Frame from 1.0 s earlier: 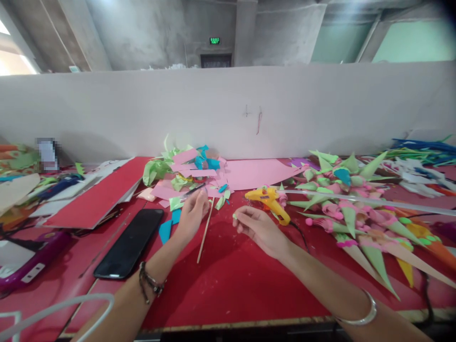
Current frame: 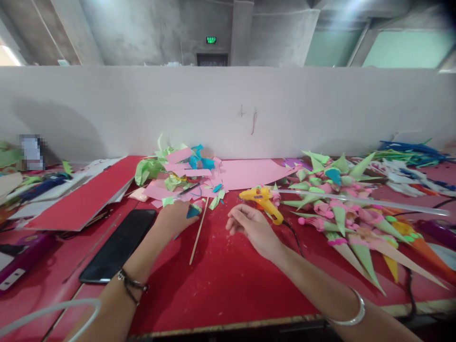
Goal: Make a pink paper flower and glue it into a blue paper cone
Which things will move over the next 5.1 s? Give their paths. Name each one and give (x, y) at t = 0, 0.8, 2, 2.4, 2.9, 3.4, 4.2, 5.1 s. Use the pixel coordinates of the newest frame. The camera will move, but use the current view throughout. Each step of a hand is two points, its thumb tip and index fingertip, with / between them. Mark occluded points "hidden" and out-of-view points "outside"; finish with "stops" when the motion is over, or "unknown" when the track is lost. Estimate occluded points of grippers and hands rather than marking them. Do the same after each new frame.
blue paper cone with pink flower: (192, 211) (224, 221) (222, 225) (222, 222) (209, 214) (209, 215) (214, 210) (213, 211)
left hand: (199, 215)/(192, 211) (226, 223)/(225, 222) (223, 227)/(229, 224) (229, 229)/(230, 223) (220, 219)/(220, 219) (220, 215)/(221, 214) (227, 212)/(223, 220) (229, 215)/(225, 219)
right hand: (233, 210)/(232, 218) (234, 211)/(232, 208) (231, 217)/(227, 213) (230, 216)/(230, 217) (235, 214)/(230, 203) (227, 221)/(221, 218) (233, 216)/(226, 213) (234, 217)/(231, 220)

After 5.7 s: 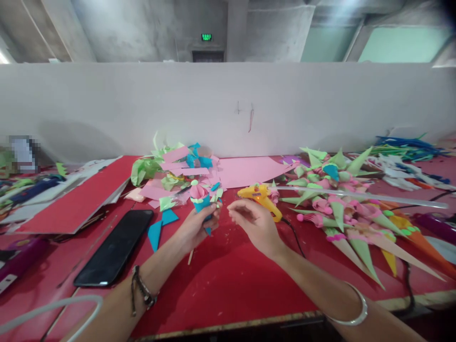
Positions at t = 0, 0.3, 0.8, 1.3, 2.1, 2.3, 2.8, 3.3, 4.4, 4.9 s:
blue paper cone with pink flower: (202, 204) (205, 207) (211, 212) (215, 214) (223, 223) (221, 222) (222, 221) (212, 212) (214, 210) (216, 215)
left hand: (218, 206)/(217, 210) (221, 210)/(224, 213) (227, 214)/(229, 217) (230, 216)/(229, 225) (241, 228)/(234, 238) (241, 229)/(232, 238) (240, 229)/(230, 239) (228, 212)/(221, 224) (226, 209)/(222, 221) (232, 218)/(227, 223)

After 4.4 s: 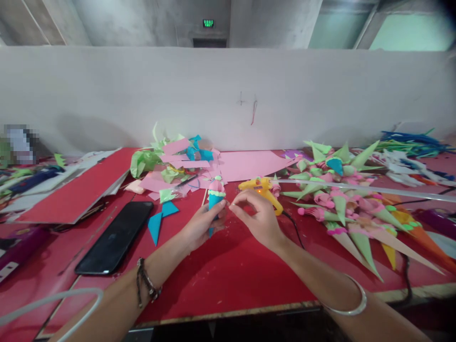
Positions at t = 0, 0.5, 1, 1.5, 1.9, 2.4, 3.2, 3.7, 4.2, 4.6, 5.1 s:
blue paper cone with pink flower: (215, 202) (217, 207) (220, 208) (223, 211) (222, 209) (222, 209) (222, 208) (227, 210) (226, 214) (226, 215) (228, 210)
left hand: (227, 201)/(223, 213) (233, 210)/(227, 215) (233, 212)/(227, 223) (237, 213)/(229, 223) (237, 213)/(227, 221) (236, 213)/(228, 222) (237, 214)/(224, 224) (237, 220)/(240, 214) (227, 220)/(235, 213) (221, 216)/(232, 208) (226, 225)/(230, 210)
right hand: (232, 206)/(234, 209) (234, 202)/(232, 201) (234, 203)/(233, 200) (232, 206)/(226, 202) (231, 204)/(233, 201) (231, 205)/(234, 201) (230, 208)/(234, 194) (225, 220)/(227, 198) (222, 227)/(219, 203) (223, 225)/(219, 205) (223, 221)/(222, 207)

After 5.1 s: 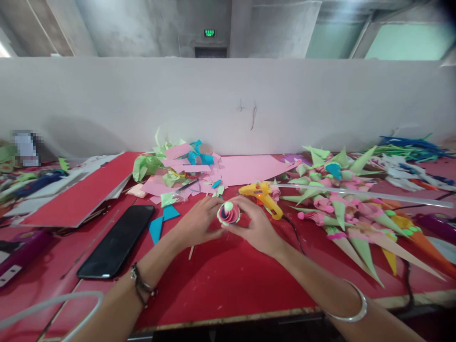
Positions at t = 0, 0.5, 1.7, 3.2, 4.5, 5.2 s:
blue paper cone with pink flower: (229, 214) (228, 228) (226, 240) stops
small clear plastic bag of green decorations: (168, 199) hidden (212, 212) (222, 207) (218, 217) (214, 213)
left hand: (227, 229)/(230, 214) (187, 202)/(183, 188) (215, 221)/(215, 204) (214, 196)/(218, 197) (213, 199)/(214, 204) (212, 196)/(211, 203)
right hand: (223, 225)/(223, 211) (221, 235)/(224, 201) (228, 217)/(220, 209) (232, 224)/(214, 210) (224, 232)/(218, 231) (221, 232)/(219, 231)

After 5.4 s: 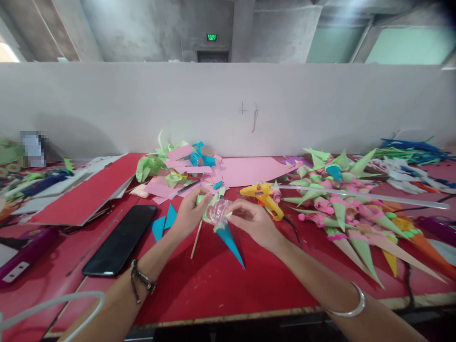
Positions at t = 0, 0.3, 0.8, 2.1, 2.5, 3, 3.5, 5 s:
blue paper cone with pink flower: (227, 237) (227, 237) (227, 237) (227, 237) (227, 237) (227, 237) (227, 237) (229, 220)
small clear plastic bag of green decorations: (213, 209) (197, 197) (191, 199) (186, 206) stops
left hand: (210, 194)/(209, 200) (190, 183)/(191, 187) (192, 195)/(191, 186) (229, 211)/(228, 216) (215, 196)/(214, 202) (209, 196)/(211, 193) (203, 203)/(204, 194) (227, 210)/(228, 214)
right hand: (227, 218)/(228, 216) (231, 209)/(232, 208) (230, 210)/(230, 209) (230, 213)/(227, 214) (242, 201)/(239, 201) (226, 220)/(224, 225) (227, 219)/(219, 213) (241, 201)/(233, 195)

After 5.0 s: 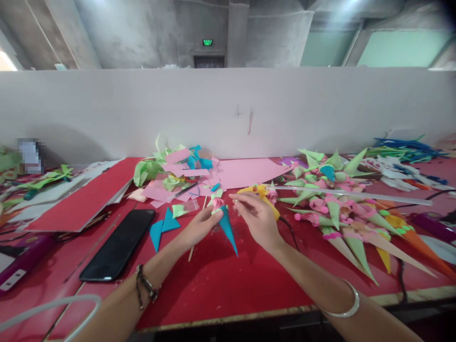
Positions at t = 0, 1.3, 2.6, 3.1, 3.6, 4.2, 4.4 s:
blue paper cone with pink flower: (224, 221) (225, 224) (217, 212) (217, 217) (221, 217) (223, 223) (223, 225)
left hand: (224, 212)/(224, 216) (233, 224)/(232, 210) (222, 216)/(221, 212) (220, 220)/(226, 210) (226, 222)/(229, 217) (230, 230)/(233, 222) (230, 231)/(232, 223)
right hand: (237, 203)/(229, 197) (229, 212)/(225, 205) (228, 215)/(222, 207) (234, 205)/(230, 207) (234, 206)/(229, 204) (226, 217)/(223, 216) (226, 218)/(226, 209)

